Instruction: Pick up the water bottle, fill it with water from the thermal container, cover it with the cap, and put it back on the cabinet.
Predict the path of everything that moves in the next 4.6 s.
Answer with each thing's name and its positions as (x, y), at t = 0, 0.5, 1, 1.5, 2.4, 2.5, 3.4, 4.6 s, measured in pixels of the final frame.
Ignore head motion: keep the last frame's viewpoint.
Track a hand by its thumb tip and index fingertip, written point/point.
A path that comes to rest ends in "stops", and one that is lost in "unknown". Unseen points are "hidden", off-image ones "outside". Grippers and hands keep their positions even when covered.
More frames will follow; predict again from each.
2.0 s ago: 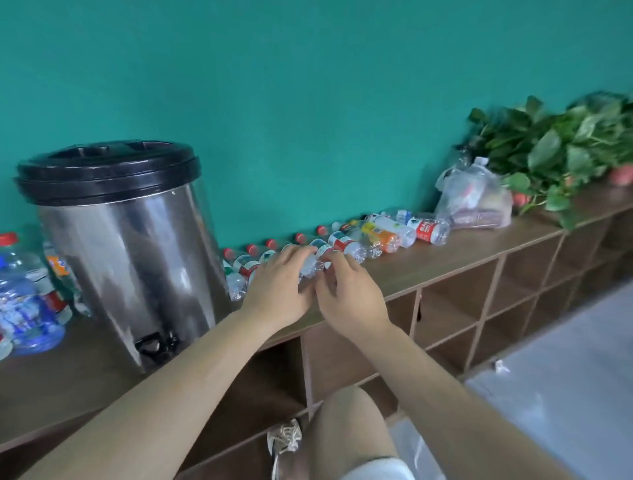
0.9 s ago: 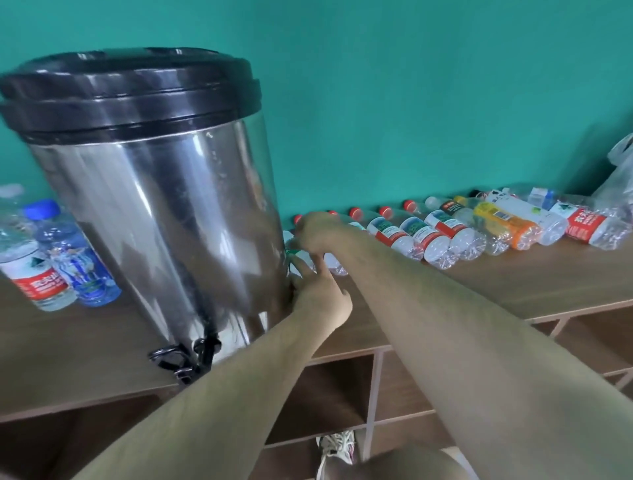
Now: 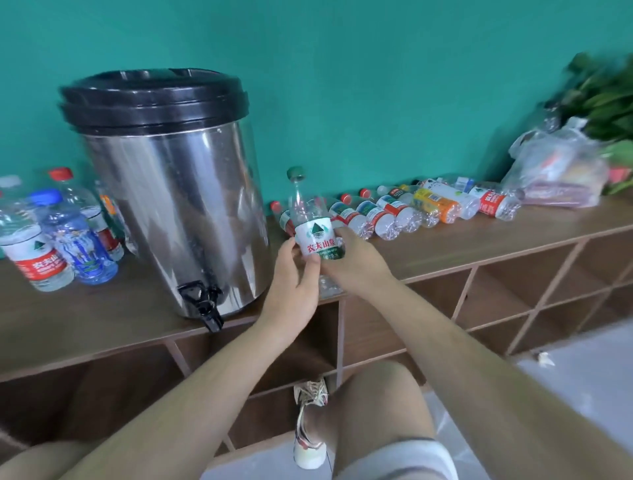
clear bottle with green label: (315, 236) outside outside outside (191, 399) (199, 392) (203, 383) (208, 381)
green bottle cap: (296, 173) (247, 277) (199, 331) (135, 403) (264, 292) (272, 301) hidden hidden
black tap lever: (192, 292) (192, 292) (192, 292) (192, 292) (192, 292) (192, 292) (193, 291) (208, 318)
left hand: (315, 255)/(307, 237) (264, 377)/(238, 323) (213, 466)/(173, 414) outside/(179, 457) (239, 391)/(213, 362) (242, 392)/(218, 362) (249, 385)/(222, 355) (256, 381)/(227, 352)
right hand: (309, 256)/(325, 238) (257, 260)/(279, 293) (183, 319)/(235, 377) (140, 393)/(156, 386) (264, 293)/(276, 283) (271, 299)/(281, 291) (192, 300)/(182, 288) (209, 321)/(214, 308)

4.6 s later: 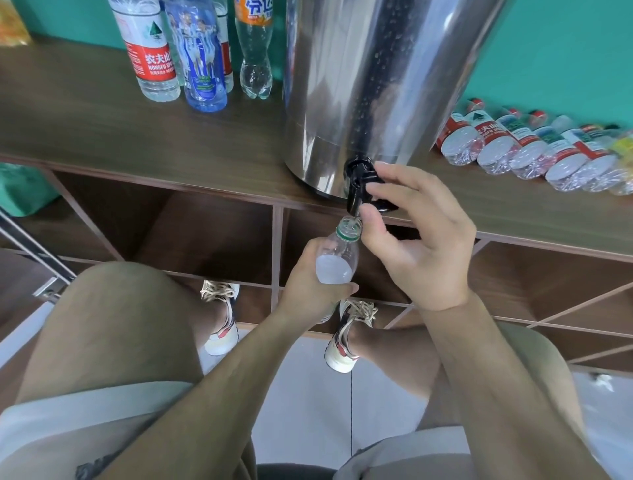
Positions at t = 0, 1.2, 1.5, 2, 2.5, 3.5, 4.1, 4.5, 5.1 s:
right hand: (373, 199)/(378, 184) (389, 233)/(377, 187) (392, 232)/(376, 187) (396, 232)/(377, 186) (401, 231)/(377, 186) (411, 222)/(379, 186) (420, 219)/(378, 185) (414, 219)/(378, 185) (371, 216)/(378, 188)

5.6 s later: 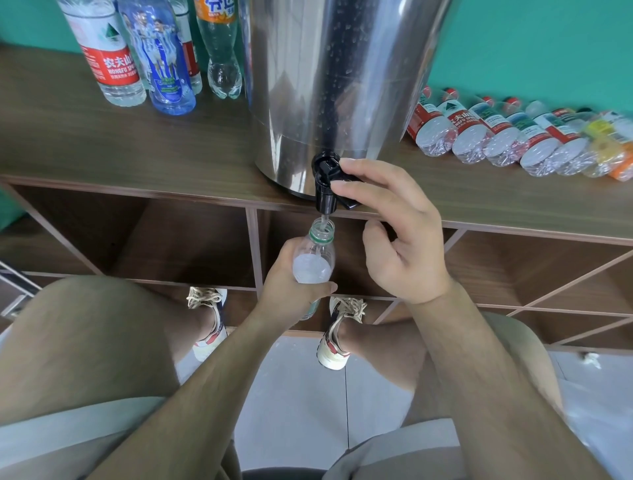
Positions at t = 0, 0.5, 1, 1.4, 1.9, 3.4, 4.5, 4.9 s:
right hand: (383, 223)/(343, 182) (384, 218)/(345, 182) (381, 218)/(345, 182) (377, 225)/(344, 182) (374, 218)/(344, 183) (363, 205)/(346, 184) stops

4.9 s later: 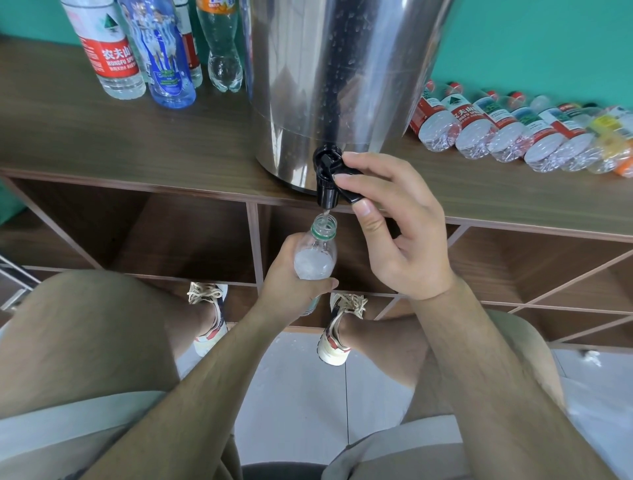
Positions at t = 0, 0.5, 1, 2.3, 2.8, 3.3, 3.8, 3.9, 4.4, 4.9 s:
green bottle cap: hidden hidden hidden hidden hidden hidden hidden (392, 186) (392, 186) (372, 206)
black tap lever: (348, 184) (348, 185) (348, 185) (347, 185) (347, 185) (347, 183) (334, 134) stops
right hand: (364, 198)/(346, 179) (364, 197)/(345, 178) (363, 198)/(344, 179) (363, 194)/(339, 175) (364, 193)/(339, 175) (366, 190)/(341, 173) (356, 135)/(341, 116) (355, 142)/(345, 117) (379, 192)/(404, 168) (363, 217)/(371, 186)

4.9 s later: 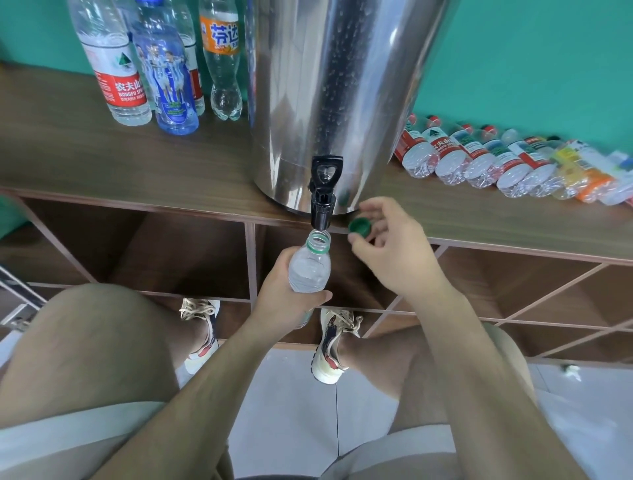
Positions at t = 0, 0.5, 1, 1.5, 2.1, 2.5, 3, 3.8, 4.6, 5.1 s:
clear bottle with green label: (310, 274) (326, 311) (314, 353) (299, 314) (178, 143) (203, 116) (205, 88) (211, 78) stops
green bottle cap: (360, 228) (352, 295) (344, 338) (320, 199) outside (176, 11) (186, 2) outside stops
left hand: (331, 294)/(311, 253) (336, 347)/(330, 295) (341, 384)/(335, 330) (340, 336)/(320, 267) (223, 127)/(168, 74) (221, 157)/(179, 106) (224, 151)/(213, 125) (210, 120)/(201, 110) (426, 164)/(447, 122) (423, 167)/(430, 136)
right hand: (353, 237)/(359, 210) (359, 305)/(341, 272) (341, 347)/(332, 298) (296, 189)/(396, 236) (83, 2)/(167, 21) (150, 32)/outside (199, 64)/outside (190, 65)/(205, 60) (440, 172)/(464, 149) (423, 182)/(444, 153)

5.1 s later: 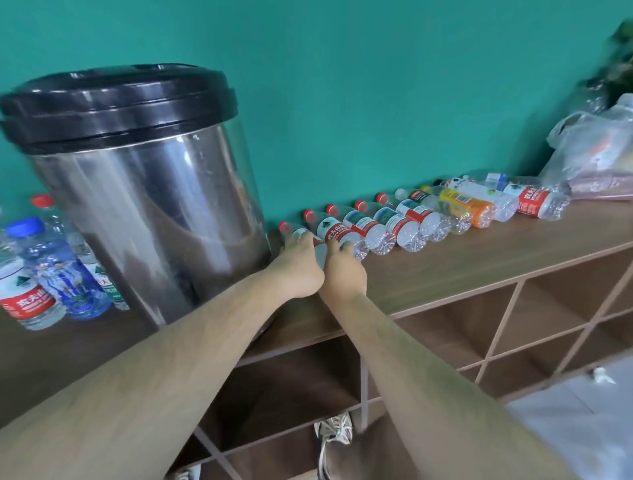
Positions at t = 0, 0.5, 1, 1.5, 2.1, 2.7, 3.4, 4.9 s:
clear bottle with red label: (308, 246) (348, 290) (234, 448) outside outside (219, 478) (238, 432) (239, 427)
red bottle cap: (285, 229) (297, 239) (200, 313) (150, 389) (112, 447) (196, 331) hidden hidden
black tap lever: (176, 343) (176, 343) (176, 343) (176, 343) (176, 343) (176, 343) (175, 340) (232, 345)
left hand: (311, 268)/(311, 237) (378, 279)/(341, 279) outside/(206, 456) outside outside (236, 479)/(220, 440) (256, 428)/(234, 396) (257, 425)/(232, 391)
right hand: (327, 273)/(335, 241) (361, 390)/(407, 330) (140, 296)/(257, 315) (72, 416)/(180, 443) (76, 450)/(145, 419) (204, 315)/(211, 336) (172, 355)/(170, 324) (290, 316)/(295, 326)

